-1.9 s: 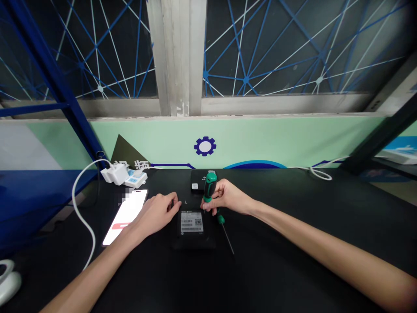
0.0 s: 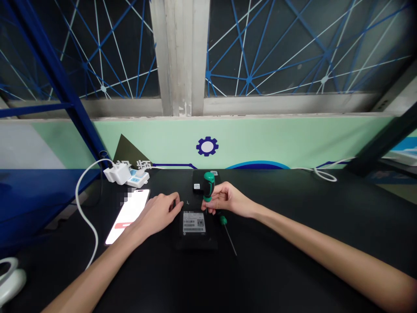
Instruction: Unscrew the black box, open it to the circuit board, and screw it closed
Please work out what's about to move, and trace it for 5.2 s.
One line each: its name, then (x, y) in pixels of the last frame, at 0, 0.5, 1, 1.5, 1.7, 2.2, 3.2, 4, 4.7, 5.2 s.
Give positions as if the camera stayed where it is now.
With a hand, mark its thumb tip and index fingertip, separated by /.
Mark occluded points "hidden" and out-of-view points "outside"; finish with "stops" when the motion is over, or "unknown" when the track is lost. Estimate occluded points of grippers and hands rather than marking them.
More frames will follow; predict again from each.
green and black screwdriver: (208, 194) (214, 188) (223, 189) (218, 194) (215, 196) (217, 194) (233, 206) (235, 215) (233, 217) (233, 219)
black box with white label: (195, 230) (195, 230) (195, 230) (195, 230) (195, 230) (195, 230) (196, 239) (194, 233) stops
left hand: (182, 202)/(176, 210) (182, 202)/(176, 209) (182, 202)/(176, 210) (190, 211)/(177, 207) (189, 211)/(186, 200) (190, 210)/(186, 204) (195, 214)/(197, 210) (189, 201)/(182, 211) (187, 205)/(183, 210) (187, 204)/(181, 211)
right hand: (207, 208)/(206, 209) (211, 199)/(208, 200) (217, 180)/(211, 195) (212, 185)/(210, 195) (209, 189)/(209, 197) (213, 185)/(212, 194) (218, 186)/(216, 190) (221, 197)/(226, 199) (218, 197)/(222, 197) (217, 215)/(231, 216)

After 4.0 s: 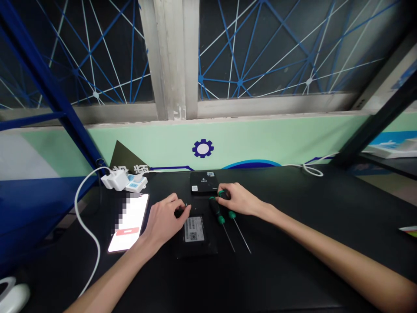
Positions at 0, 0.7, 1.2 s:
right hand: (218, 199)/(223, 200) (216, 198)/(220, 198) (216, 216)/(228, 217)

